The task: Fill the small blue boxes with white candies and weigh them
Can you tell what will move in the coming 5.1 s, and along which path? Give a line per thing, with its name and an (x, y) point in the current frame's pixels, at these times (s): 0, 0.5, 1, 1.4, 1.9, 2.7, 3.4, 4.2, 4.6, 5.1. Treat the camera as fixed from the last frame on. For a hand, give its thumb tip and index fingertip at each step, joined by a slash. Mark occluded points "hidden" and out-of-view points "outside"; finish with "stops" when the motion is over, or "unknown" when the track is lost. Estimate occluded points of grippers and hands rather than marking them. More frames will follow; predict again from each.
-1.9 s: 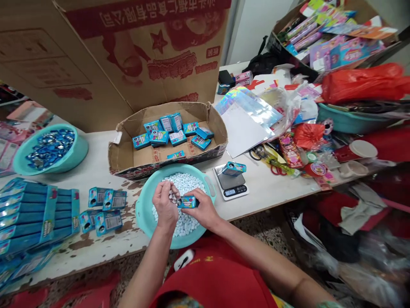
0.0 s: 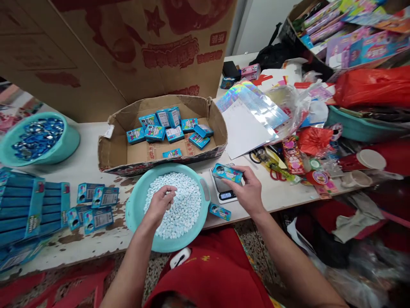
small blue candy box: (227, 174) (186, 197) (121, 197) (115, 205) stops
small blue candy box: (219, 211) (219, 211) (219, 211) (219, 211) (202, 208) (205, 203) (232, 173) stops
small blue candy box: (203, 130) (203, 130) (203, 130) (203, 130) (203, 130) (203, 130) (201, 120) (192, 215) (198, 206) (183, 205)
left hand: (176, 192)/(176, 191) (168, 198)/(176, 195) (121, 205)/(106, 200) (115, 207)/(104, 203) (176, 196)/(174, 204) (168, 192)/(165, 192) (199, 127)/(199, 120) (169, 194)/(162, 187) (184, 198)/(182, 198) (160, 191)/(160, 194)
right hand: (223, 178)/(230, 168) (182, 204)/(186, 192) (209, 201)/(216, 183) (217, 216)/(221, 210) (196, 214)/(201, 203) (204, 210)/(207, 197) (244, 176)/(251, 166) (186, 230)/(192, 208) (193, 217)/(199, 204) (177, 210)/(178, 202)

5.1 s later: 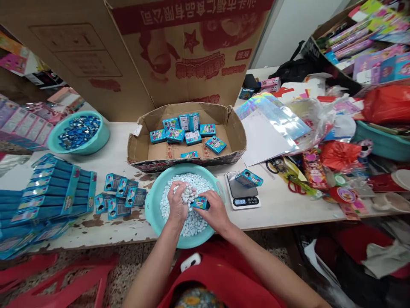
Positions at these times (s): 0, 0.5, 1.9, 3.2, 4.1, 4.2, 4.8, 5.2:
small blue candy box: (199, 203) (198, 203) (204, 199) (195, 202) (199, 199) (198, 200) (203, 196) (246, 205)
left hand: (185, 184)/(183, 186) (184, 181)/(185, 184) (178, 175)/(183, 176) (175, 177)/(176, 180) (181, 176)/(187, 187) (182, 175)/(187, 185) (198, 175)/(202, 186) (196, 181)/(194, 183)
right hand: (196, 205)/(198, 197) (194, 209)/(196, 197) (200, 206)/(203, 195) (189, 205)/(191, 194) (193, 206)/(195, 195) (194, 205)/(196, 194) (199, 203)/(203, 190) (243, 211)/(248, 198)

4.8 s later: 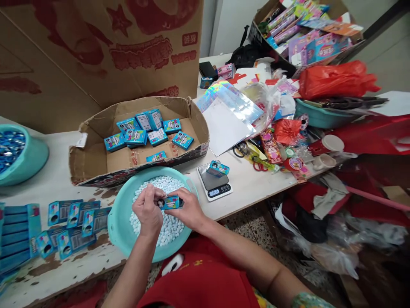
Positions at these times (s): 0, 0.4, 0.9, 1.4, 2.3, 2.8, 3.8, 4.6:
small blue candy box: (218, 169) (218, 169) (218, 169) (212, 168) (211, 179) (213, 171) stops
small blue candy box: (170, 203) (211, 203) (249, 185) stops
small blue candy box: (156, 157) (156, 157) (156, 157) (156, 157) (156, 157) (156, 160) (185, 208) (170, 214)
left hand: (153, 185)/(160, 196) (162, 187)/(161, 189) (158, 190)/(161, 193) (150, 182)/(155, 191) (144, 175)/(144, 172) (162, 156)/(159, 150) (156, 206)/(147, 203) (129, 204)/(135, 207)
right hand: (165, 213)/(167, 197) (207, 210)/(211, 195) (249, 185)/(258, 181) (208, 172)/(212, 162) (212, 182)/(214, 172) (222, 173)/(232, 159) (183, 211)/(186, 196) (159, 225)/(160, 213)

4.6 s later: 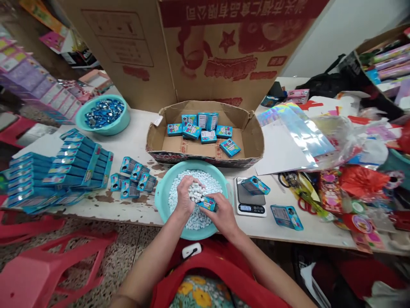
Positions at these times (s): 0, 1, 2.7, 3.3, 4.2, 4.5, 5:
small blue candy box: (206, 204) (206, 198) (218, 186) (205, 197) (211, 198) stops
left hand: (193, 178)/(195, 183) (195, 176)/(197, 182) (210, 201)/(208, 196) (193, 175)/(192, 178) (201, 170)/(201, 178) (205, 171)/(204, 178) (208, 170)/(205, 178)
right hand: (202, 207)/(206, 197) (200, 203)/(205, 193) (215, 191)/(219, 181) (200, 202)/(203, 192) (205, 200)/(210, 190) stops

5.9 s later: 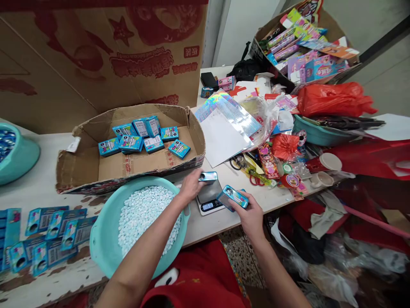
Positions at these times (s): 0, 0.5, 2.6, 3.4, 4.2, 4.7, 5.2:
small blue candy box: (208, 177) (179, 205) (9, 285) stops
small blue candy box: (241, 202) (241, 202) (241, 202) (241, 202) (239, 201) (207, 192) (205, 190)
small blue candy box: (233, 198) (209, 182) (209, 182) (209, 184) (37, 299) (54, 281) (54, 281)
left hand: (207, 182)/(207, 174) (173, 214)/(169, 201) unknown
right hand: (230, 199)/(236, 192) (184, 214)/(187, 196) (219, 189)/(225, 181) (206, 190)/(213, 182) (236, 203)/(246, 199) (205, 197)/(212, 187) (223, 190)/(224, 184)

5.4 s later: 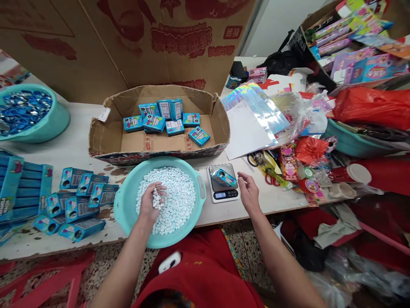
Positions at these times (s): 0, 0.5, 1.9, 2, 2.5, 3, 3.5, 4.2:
small blue candy box: (224, 178) (224, 177) (208, 194) (225, 185) (230, 173) stops
small blue candy box: (199, 136) (199, 136) (199, 136) (199, 136) (202, 136) (199, 175) (180, 200) (179, 220)
left hand: (157, 186)/(161, 187) (160, 187)/(163, 190) (164, 180)/(161, 179) (164, 170)/(161, 165) (210, 143)/(205, 127) (201, 178)/(202, 160) (182, 218)/(193, 212) (173, 215)/(175, 197)
right hand: (240, 178)/(238, 174) (229, 179)/(231, 172) (204, 197)/(208, 185) (222, 187)/(227, 179) (240, 180)/(248, 169) (223, 183)/(233, 164) (196, 207)/(193, 191) (181, 219)/(177, 201)

